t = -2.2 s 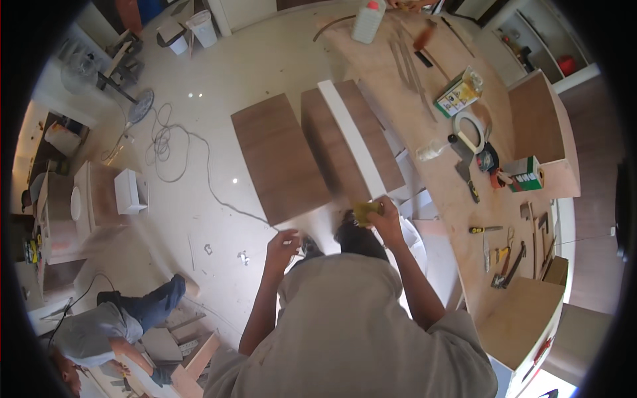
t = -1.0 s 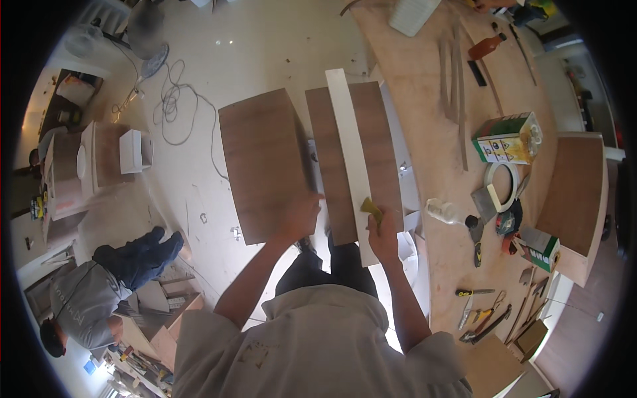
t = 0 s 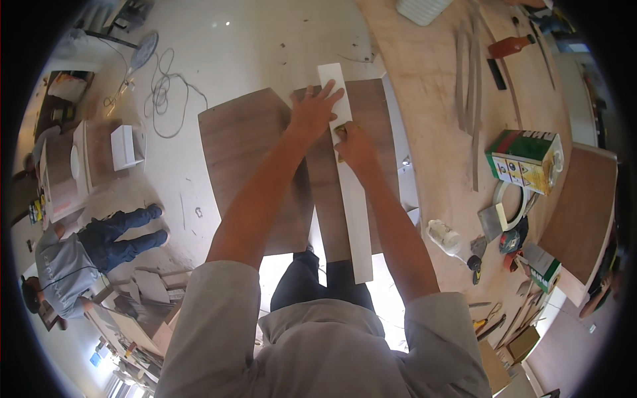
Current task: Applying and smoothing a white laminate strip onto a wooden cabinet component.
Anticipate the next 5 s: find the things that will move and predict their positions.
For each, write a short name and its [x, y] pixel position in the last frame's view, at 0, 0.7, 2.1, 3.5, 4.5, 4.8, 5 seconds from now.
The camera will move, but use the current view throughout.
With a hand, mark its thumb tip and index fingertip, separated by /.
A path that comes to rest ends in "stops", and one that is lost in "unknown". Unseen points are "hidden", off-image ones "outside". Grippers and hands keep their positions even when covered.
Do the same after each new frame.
folded yellow sandpaper: [341, 131] [342, 161] [352, 259] [348, 285] hidden hidden hidden
left hand: [331, 116]/[339, 88] [328, 112]/[332, 80] [350, 161]/[354, 140] [352, 109]/[352, 87] [349, 115]/[348, 93] stops
right hand: [340, 144]/[344, 133] [340, 169]/[344, 157] [350, 261]/[357, 256] [345, 291]/[352, 283] [338, 264]/[346, 260] [332, 244]/[343, 242] [329, 232]/[339, 231]

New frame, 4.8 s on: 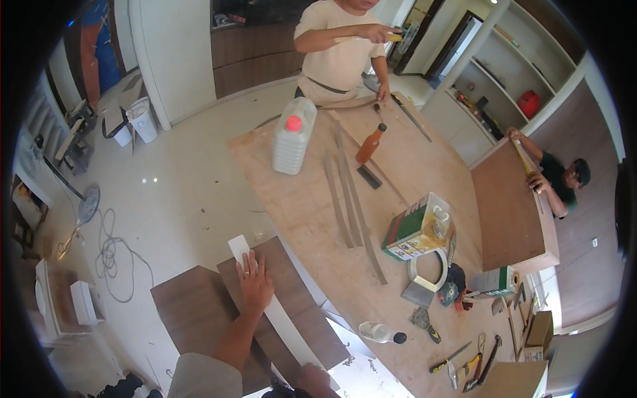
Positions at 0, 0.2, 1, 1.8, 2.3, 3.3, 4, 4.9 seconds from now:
folded yellow sandpaper: hidden hidden hidden [303, 352] [317, 373] hidden [301, 367] [274, 322]
right hand: [296, 373]/[306, 368] [289, 365]/[299, 362] [313, 383]/[327, 379] [301, 353]/[309, 348] [318, 374]/[326, 371] [319, 395]/[322, 389] [305, 371]/[306, 365] [278, 324]/[278, 322]

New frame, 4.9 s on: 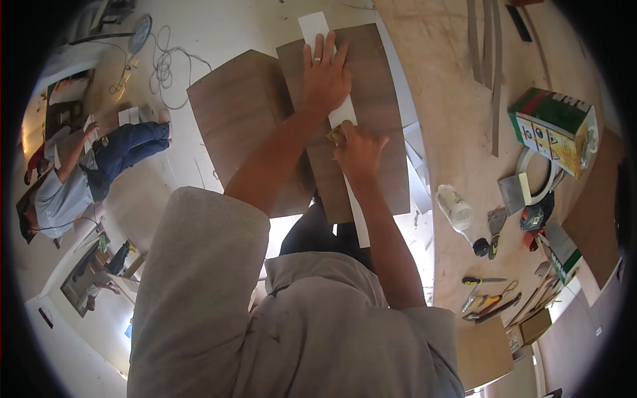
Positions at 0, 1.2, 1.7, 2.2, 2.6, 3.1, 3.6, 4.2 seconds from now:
folded yellow sandpaper: [336, 134] [356, 207] [365, 202] [368, 196] [365, 176] hidden hidden [346, 144]
left hand: [348, 65]/[347, 42] [340, 172]/[338, 150] [244, 238]/[242, 231] [271, 246]/[270, 239] [263, 237]/[261, 232] [269, 246]/[269, 240] [330, 241]/[329, 223] [368, 227]/[364, 216]
right hand: [340, 138]/[342, 136] [356, 211]/[361, 204] [364, 203]/[372, 199] [363, 198]/[374, 190] [363, 174]/[375, 169] [351, 142]/[366, 132] [349, 149]/[362, 140] [342, 146]/[354, 136]

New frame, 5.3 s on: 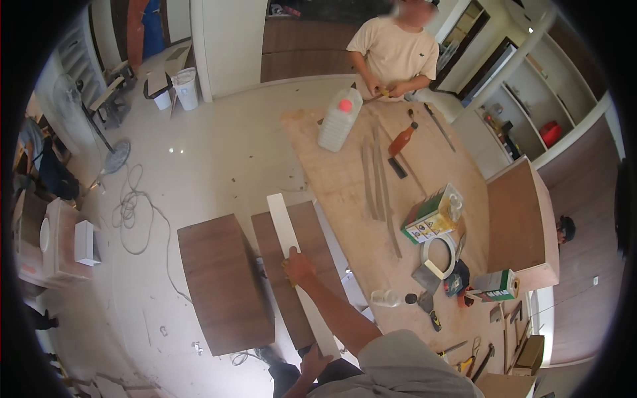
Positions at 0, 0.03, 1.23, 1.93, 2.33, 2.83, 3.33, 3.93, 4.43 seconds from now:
folded yellow sandpaper: [288, 265] [288, 264] [269, 221] [273, 204] [279, 219] [294, 274] [312, 328] [325, 331] [323, 323]
left hand: [333, 355]/[319, 346] [333, 355]/[319, 345] [334, 359]/[322, 354] [337, 356]/[324, 348] [335, 354]/[322, 347] [330, 350]/[321, 347] [327, 342]/[322, 339] stops
right hand: [286, 262]/[294, 254] [285, 261]/[293, 253] [265, 220]/[273, 213] [272, 205]/[277, 194] [275, 224]/[281, 217] [287, 266]/[290, 259] [313, 331]/[316, 323] [322, 331]/[328, 323] [320, 322]/[326, 316]

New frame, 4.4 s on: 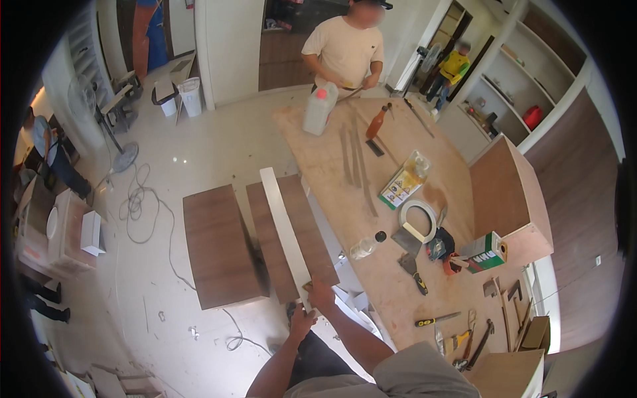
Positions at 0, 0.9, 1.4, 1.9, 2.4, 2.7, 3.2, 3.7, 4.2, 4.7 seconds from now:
folded yellow sandpaper: [310, 287] [304, 269] [299, 272] [301, 258] [293, 234] [284, 213] [272, 178] [266, 184] [263, 183] [260, 175]
left hand: [314, 308]/[309, 302] [318, 313]/[303, 299] [316, 316]/[303, 288] [320, 315]/[303, 277] stops
right hand: [306, 286]/[312, 280] [299, 267]/[308, 263] [293, 270]/[301, 263] [296, 255]/[303, 253] [289, 231]/[294, 230] [282, 210]/[287, 208] [269, 175]/[275, 173] [266, 183]/[269, 179] [263, 184]/[265, 175] [260, 170]/[263, 165]

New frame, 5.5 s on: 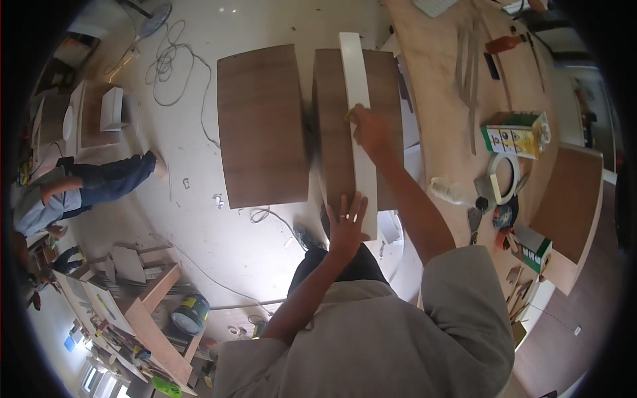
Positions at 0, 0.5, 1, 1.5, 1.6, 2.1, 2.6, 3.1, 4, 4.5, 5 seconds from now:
long wooden strip with white laminate: [360, 134] [369, 137] [369, 137] [372, 137] [360, 150] [348, 221] [213, 250] [123, 267] [346, 280] [312, 307] [321, 321]
folded yellow sandpaper: [351, 115] [359, 201] [387, 260] [370, 232] [361, 240] [378, 323] [366, 304] [380, 276] [381, 320] [373, 331] [355, 348]
left hand: [367, 236]/[365, 197] [279, 267]/[273, 251] [273, 307]/[266, 298] [256, 290]/[252, 282] [251, 290]/[246, 282] [290, 256]/[301, 229] [160, 290]/[179, 245] [177, 365]/[187, 320] [333, 311]/[334, 288] [301, 308]/[301, 286] [324, 329]/[328, 308]
right hand: [353, 116]/[357, 113] [362, 202]/[365, 198] [385, 258]/[394, 254] [366, 216]/[369, 215] [360, 222]/[359, 220] [380, 310]/[379, 300] [359, 300]/[360, 297] [370, 277]/[373, 267] [381, 310]/[377, 294] [390, 318]/[388, 310] [348, 339]/[363, 323]

